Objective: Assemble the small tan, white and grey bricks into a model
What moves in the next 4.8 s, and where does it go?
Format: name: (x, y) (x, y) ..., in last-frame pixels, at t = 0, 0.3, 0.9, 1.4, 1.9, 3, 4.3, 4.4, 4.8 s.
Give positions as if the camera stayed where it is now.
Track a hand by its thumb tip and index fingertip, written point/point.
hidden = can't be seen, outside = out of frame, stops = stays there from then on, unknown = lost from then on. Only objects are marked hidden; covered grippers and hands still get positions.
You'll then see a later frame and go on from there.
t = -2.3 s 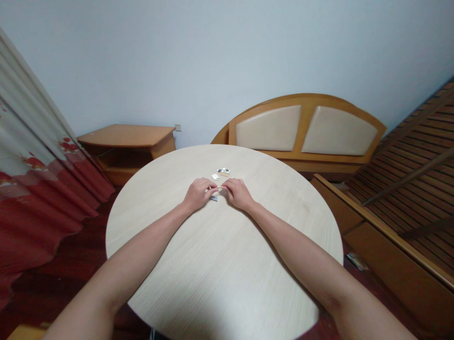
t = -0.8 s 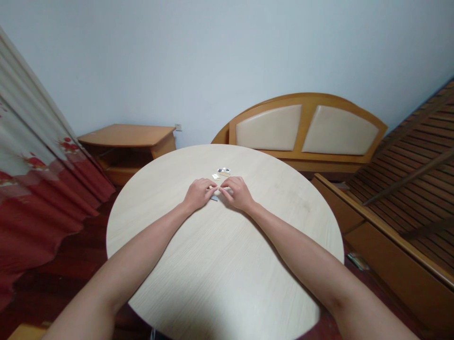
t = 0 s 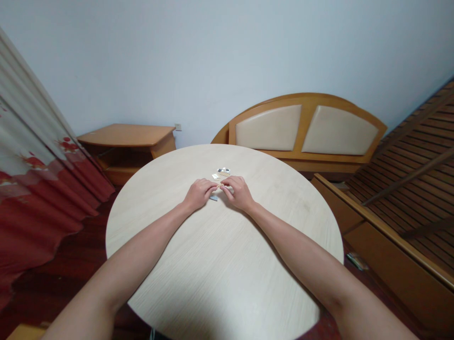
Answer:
tan and white brick assembly: (219, 187) (219, 187) (220, 187) (219, 187) (216, 187) (209, 184) hidden hidden hidden
left hand: (216, 188)/(219, 189) (216, 188)/(219, 184) (218, 190)/(220, 188) (216, 188)/(216, 187) (212, 188)/(212, 187) (206, 185)/(209, 184) stops
right hand: (220, 187)/(219, 185) (222, 186)/(219, 185) (222, 187)/(219, 187) (222, 187)/(220, 187) (224, 183)/(223, 184) (235, 176)/(231, 176) (228, 179)/(226, 180) stops

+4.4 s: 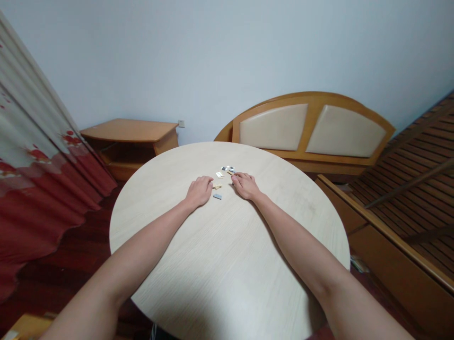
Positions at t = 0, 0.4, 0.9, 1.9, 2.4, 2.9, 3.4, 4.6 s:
flat tan plate: (231, 173) (232, 172) (224, 177) (222, 181) stops
right hand: (233, 177)/(231, 177) (234, 177)/(231, 176) (229, 179)/(226, 179) (223, 183)/(222, 181) stops

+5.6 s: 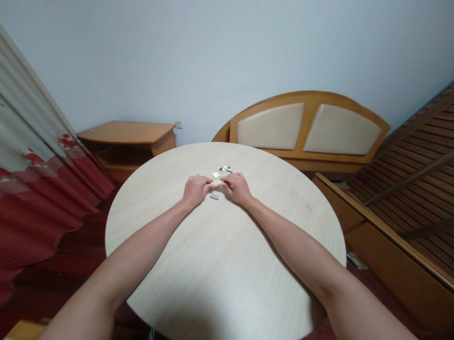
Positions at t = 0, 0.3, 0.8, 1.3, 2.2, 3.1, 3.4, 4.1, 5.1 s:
tan and white brick assembly: (216, 183) (216, 183) (216, 183) (216, 183) (216, 183) (216, 184) (216, 184) (203, 182) (204, 184)
left hand: (213, 184)/(214, 184) (213, 184)/(214, 184) (213, 184)/(214, 185) (214, 185)/(214, 184) (212, 183)/(214, 182) (213, 185)/(213, 184) (213, 185)/(213, 184) (203, 182)/(199, 184) (203, 182)/(204, 186)
right hand: (220, 183)/(218, 182) (220, 183)/(218, 182) (221, 184)/(218, 183) (220, 184)/(218, 183) (218, 184)/(219, 183) (219, 184)/(219, 183) (220, 185)/(218, 184) (226, 177)/(223, 178) (236, 175)/(232, 173)

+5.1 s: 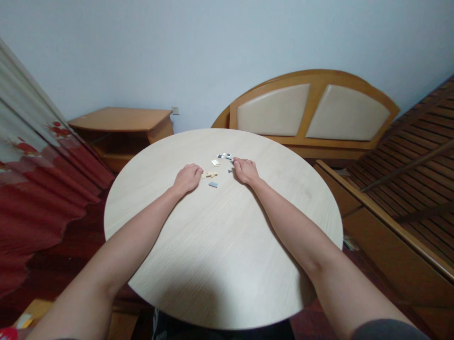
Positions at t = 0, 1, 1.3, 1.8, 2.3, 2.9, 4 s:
tan and white brick assembly: (202, 172) (205, 171) hidden hidden hidden (209, 171) (213, 172)
small grey brick: (231, 160) (235, 167) (236, 167) (236, 167) (238, 166) hidden hidden
left hand: (201, 170)/(202, 174) (203, 172)/(206, 174) (208, 173)/(214, 170) (211, 174)/(216, 177) (204, 178)/(213, 172) (206, 176)/(212, 170) (213, 174)/(214, 174)
right hand: (236, 162)/(232, 160) (237, 160)/(238, 168) (238, 162)/(239, 167) (238, 161)/(239, 166) (239, 165)/(239, 165) (240, 166)/(238, 168) (217, 174)/(213, 174)

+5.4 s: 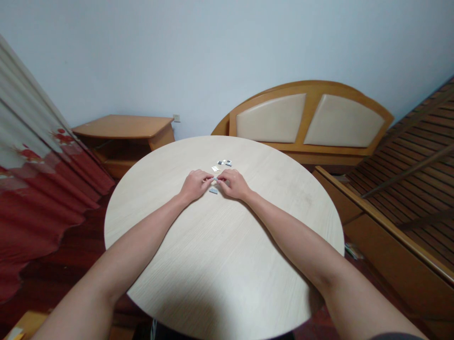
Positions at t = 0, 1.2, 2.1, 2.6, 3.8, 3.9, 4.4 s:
short grey brick: (228, 164) (228, 164) (229, 165) (240, 170) (217, 179) stops
left hand: (212, 180)/(213, 179) (208, 191)/(211, 191) (212, 195)/(217, 196) (205, 191)/(210, 195) (213, 181)/(213, 180) stops
right hand: (218, 182)/(216, 182) (240, 174)/(234, 170) (234, 175)/(227, 167) (241, 172)/(238, 170) (218, 180)/(216, 179) stops

